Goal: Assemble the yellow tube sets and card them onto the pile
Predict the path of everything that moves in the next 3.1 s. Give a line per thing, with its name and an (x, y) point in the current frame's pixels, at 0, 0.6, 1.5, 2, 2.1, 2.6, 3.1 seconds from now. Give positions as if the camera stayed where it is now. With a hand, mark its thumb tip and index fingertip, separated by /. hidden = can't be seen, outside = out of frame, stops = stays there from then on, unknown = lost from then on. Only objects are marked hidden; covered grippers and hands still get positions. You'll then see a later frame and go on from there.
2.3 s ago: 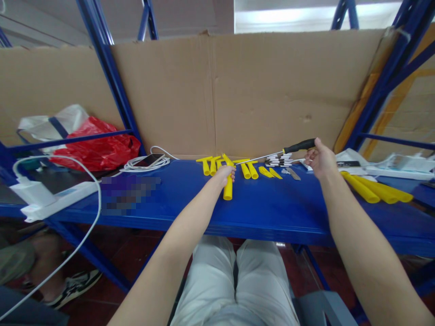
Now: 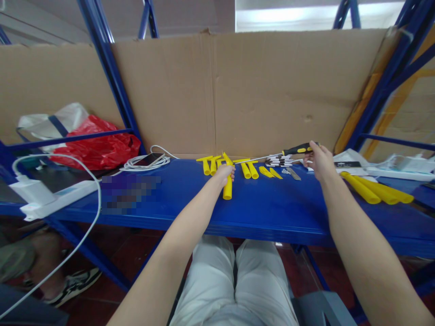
right hand: (309, 142)/(311, 147) (319, 133)/(308, 143) (314, 137)/(315, 139) (318, 134)/(310, 143) (318, 136)/(312, 144) (315, 134)/(316, 147) (318, 133)/(313, 144)

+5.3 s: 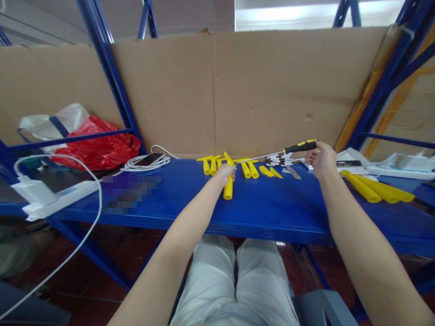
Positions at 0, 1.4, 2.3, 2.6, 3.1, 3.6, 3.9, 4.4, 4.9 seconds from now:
black and yellow screwdriver: hidden (290, 149) (291, 150) (291, 150) (291, 150) (292, 151) (292, 151) (289, 157) (268, 175)

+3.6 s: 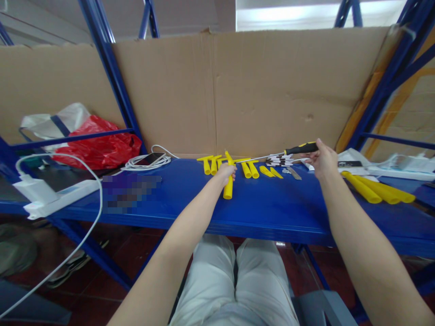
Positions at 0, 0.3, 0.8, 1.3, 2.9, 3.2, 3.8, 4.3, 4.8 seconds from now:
yellow T-shaped tube handle: (229, 177) (229, 177) (229, 177) (229, 177) (244, 177) (246, 177) (249, 178) stops
black and yellow screwdriver: (292, 151) (293, 152) (290, 157) (268, 175) (270, 180) stops
left hand: (237, 169)/(235, 165) (236, 169)/(236, 165) (236, 168)/(235, 165) (237, 168)/(236, 165) (243, 180)/(255, 171) (246, 182)/(256, 174) (248, 183)/(258, 173) (249, 183)/(258, 173) (248, 178)/(259, 170)
right hand: (317, 142)/(316, 147) (318, 144)/(318, 148) (313, 146)/(313, 150) (274, 174)/(279, 174) (290, 173)/(284, 172) (288, 173)/(282, 171) (289, 175)/(287, 176) (290, 177)/(288, 179) (270, 167)/(269, 169)

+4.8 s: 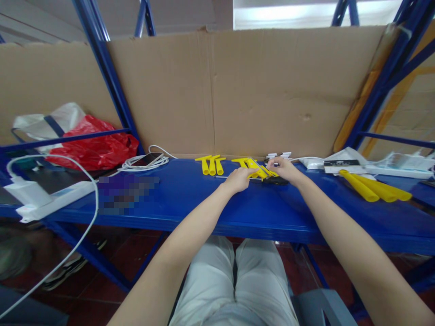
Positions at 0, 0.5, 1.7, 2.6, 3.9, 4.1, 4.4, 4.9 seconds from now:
left hand: (246, 178)/(257, 169) (248, 177)/(258, 169) (247, 175)/(257, 165) (247, 175)/(260, 164) (250, 172)/(248, 152) (251, 171)/(247, 152) (251, 171)/(247, 151) (253, 172)/(248, 156)
right hand: (268, 167)/(267, 168) (261, 170)/(261, 173) (261, 167)/(259, 161) (266, 159)/(266, 158) (290, 171)/(288, 173) (290, 171)/(287, 172) (290, 172)/(288, 175) (281, 159)/(279, 160)

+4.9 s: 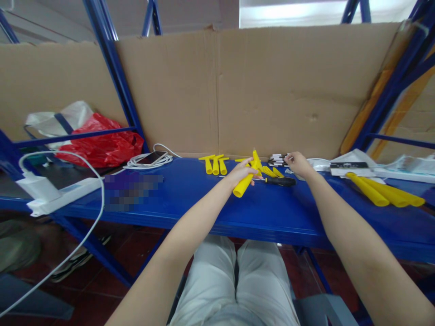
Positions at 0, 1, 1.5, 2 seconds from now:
right hand: (286, 160)/(283, 161) (261, 161)/(262, 162) (260, 160)/(260, 158) (274, 168)/(275, 168)

